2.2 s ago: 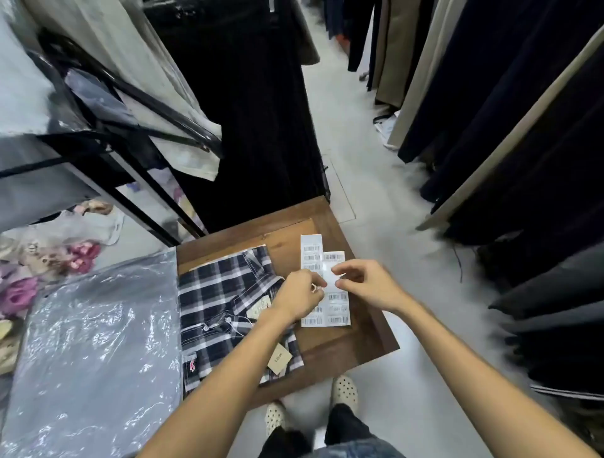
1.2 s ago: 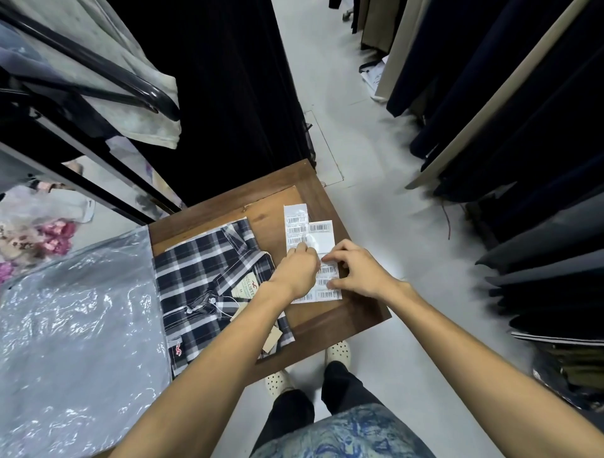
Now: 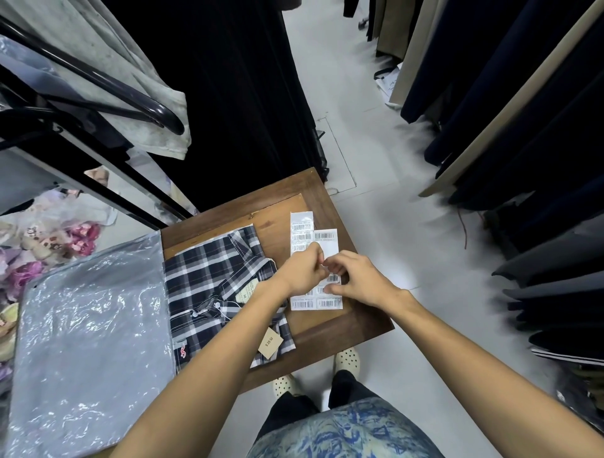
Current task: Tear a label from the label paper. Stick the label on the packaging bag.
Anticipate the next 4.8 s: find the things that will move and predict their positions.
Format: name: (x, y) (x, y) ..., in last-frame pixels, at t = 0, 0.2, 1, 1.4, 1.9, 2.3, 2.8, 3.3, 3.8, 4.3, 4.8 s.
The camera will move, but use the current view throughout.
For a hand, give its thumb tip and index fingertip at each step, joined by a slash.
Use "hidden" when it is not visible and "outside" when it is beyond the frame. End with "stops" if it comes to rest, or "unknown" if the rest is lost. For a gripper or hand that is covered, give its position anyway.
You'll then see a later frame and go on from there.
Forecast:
small barcode sticker: hidden hidden (303, 252) (241, 226) (108, 196) (1, 252) outside outside (27, 287) (30, 293) (26, 295)
left hand: (325, 270)/(318, 262) (326, 271)/(318, 263) (294, 252)/(281, 249) (230, 228)/(214, 222) (77, 200)/(59, 184) outside outside outside (19, 291)/(6, 286) (23, 299)/(3, 297) (16, 301)/(6, 296)
right hand: (327, 290)/(326, 267) (327, 291)/(326, 270) (310, 254)/(309, 245) (257, 225)/(254, 218) (130, 197)/(121, 191) (22, 248)/(21, 244) outside outside (37, 283)/(39, 275) (40, 289)/(48, 280) (36, 290)/(41, 283)

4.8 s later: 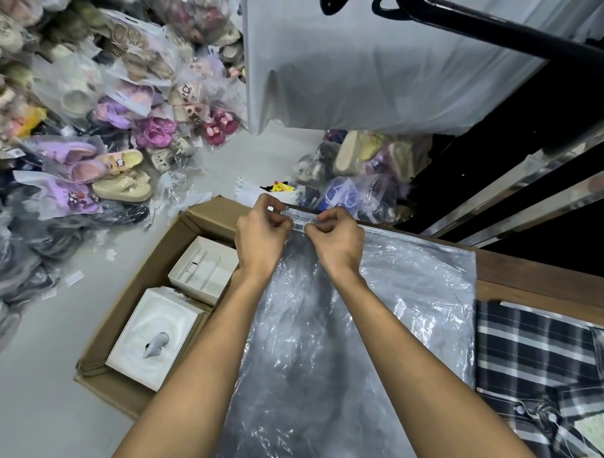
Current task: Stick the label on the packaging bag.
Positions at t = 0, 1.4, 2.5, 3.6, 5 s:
left hand: (287, 226)/(283, 214) (288, 222)/(290, 213) (292, 230)/(290, 213) (294, 233)/(298, 218) (283, 247)/(290, 212)
right hand: (309, 226)/(317, 220) (307, 227)/(323, 222) (319, 231)/(298, 222) (327, 237)/(322, 224) (332, 253)/(321, 246)

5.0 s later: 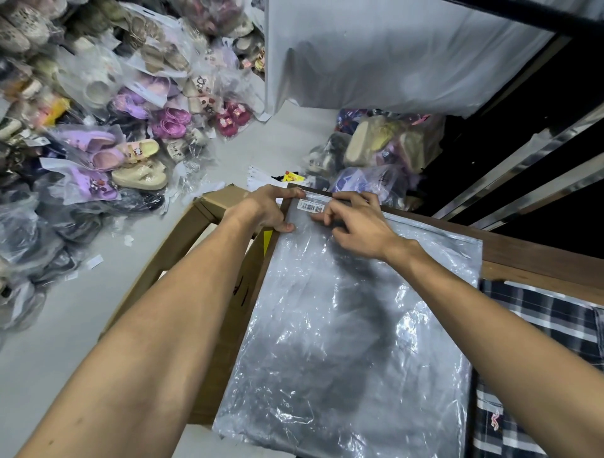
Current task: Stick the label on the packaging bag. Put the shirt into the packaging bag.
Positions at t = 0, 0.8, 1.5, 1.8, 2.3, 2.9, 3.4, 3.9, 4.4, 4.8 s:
clear plastic packaging bag: (359, 321) (359, 321) (360, 343) (341, 338) (344, 336) (324, 332) (345, 341) (326, 324) (327, 324) (331, 330)
folded plaid shirt: (547, 349) (547, 349) (547, 349) (547, 349) (539, 387) (538, 388) (533, 381) (535, 387) (537, 385) (526, 375)
left hand: (295, 226)/(302, 193) (294, 230)/(305, 196) (349, 245)/(350, 227) (421, 305)/(392, 276) (430, 346)/(420, 288) (354, 387)/(407, 340) (427, 392)/(422, 363) (441, 342)/(426, 342) (433, 344)/(429, 354) (432, 346)/(424, 359)
right hand: (342, 231)/(331, 224) (359, 229)/(353, 224) (413, 325)/(415, 290) (428, 335)/(424, 308) (524, 448)/(510, 355) (528, 451)/(515, 352) (520, 441)/(510, 350) (503, 435)/(460, 392) (472, 406)/(466, 386) (462, 353)/(459, 334)

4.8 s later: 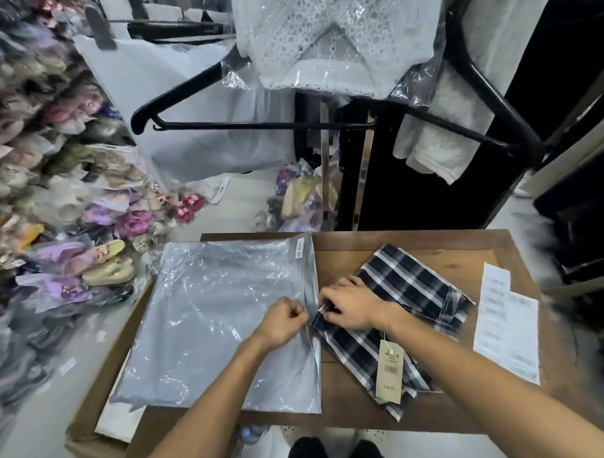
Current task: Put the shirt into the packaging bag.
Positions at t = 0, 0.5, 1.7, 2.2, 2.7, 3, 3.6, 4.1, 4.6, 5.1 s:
clear plastic packaging bag: (226, 321) (233, 321) (238, 324) (242, 327) (238, 327) (237, 326) (240, 329) (242, 328) stops
folded plaid shirt: (394, 326) (395, 323) (377, 332) (366, 331) (369, 331) (371, 332) (335, 334) (324, 335) (300, 336) (271, 337)
left hand: (305, 316)/(301, 327) (314, 310)/(309, 319) (315, 322)/(310, 336) (322, 325)/(317, 338) (325, 326)/(321, 333) (324, 318)/(314, 334) (332, 321)/(326, 334) (337, 320)/(331, 331) (340, 322)/(331, 330) (338, 320)/(330, 326)
right hand: (324, 314)/(325, 303) (323, 311)/(324, 305) (355, 352)/(341, 305) (338, 339)/(334, 296) (401, 305)/(420, 309) (406, 306)/(406, 303) (372, 311)/(373, 303) (390, 321)/(386, 309) (380, 312)/(371, 304) (366, 310)/(347, 310)

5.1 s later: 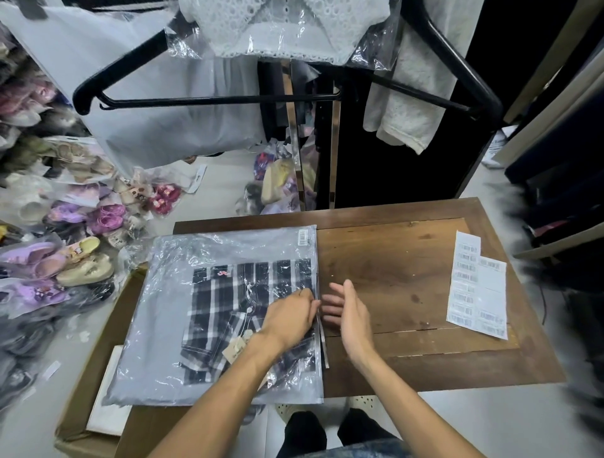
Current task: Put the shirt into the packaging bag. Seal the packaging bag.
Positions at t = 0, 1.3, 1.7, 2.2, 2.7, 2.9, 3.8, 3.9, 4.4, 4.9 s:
folded plaid shirt: (253, 319) (225, 314) stops
left hand: (318, 297)/(310, 303) (325, 288)/(309, 300) (303, 237)/(307, 225) (311, 240)/(313, 225) (312, 245)/(313, 226) (313, 244)/(313, 225) (309, 291)/(311, 260) (314, 314)/(315, 279) (318, 344)/(312, 278) (318, 346)/(316, 277)
right hand: (344, 284)/(326, 286) (327, 233)/(323, 236) (316, 224)/(314, 231) (313, 226)/(312, 239) (313, 244)/(314, 254) (313, 252)/(314, 262) (316, 279)/(317, 287) (319, 280)/(318, 287) (318, 282)/(319, 295) (319, 306)/(319, 319)

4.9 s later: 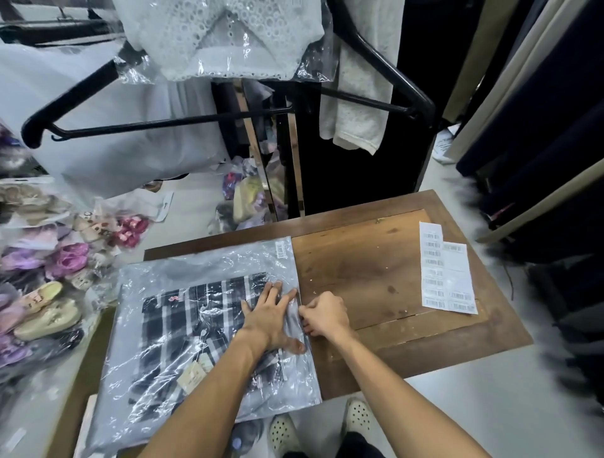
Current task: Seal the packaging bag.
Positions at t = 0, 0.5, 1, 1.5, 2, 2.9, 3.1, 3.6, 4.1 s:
clear plastic packaging bag: (208, 335) (204, 337) (210, 330) (211, 325) (212, 320) (240, 330) (265, 341) (311, 319) (312, 307)
folded plaid shirt: (206, 342) (206, 342) (206, 342) (206, 342) (206, 342) (242, 331) (279, 339) (315, 313) (318, 302)
left hand: (306, 350)/(295, 284) (304, 347)/(295, 283) (310, 369)/(304, 310) (311, 366)/(308, 306) (310, 361)/(310, 306) (270, 306)/(278, 272) (278, 307)/(282, 279) (292, 321)/(287, 291) (303, 328)/(281, 289)
right hand: (302, 311)/(303, 324) (309, 334)/(309, 346) (311, 316)/(312, 326) (324, 351)/(326, 358) (326, 370)/(337, 376) (277, 329)/(294, 321) (296, 311)/(312, 297) (316, 281)/(324, 263) (345, 306)/(345, 273)

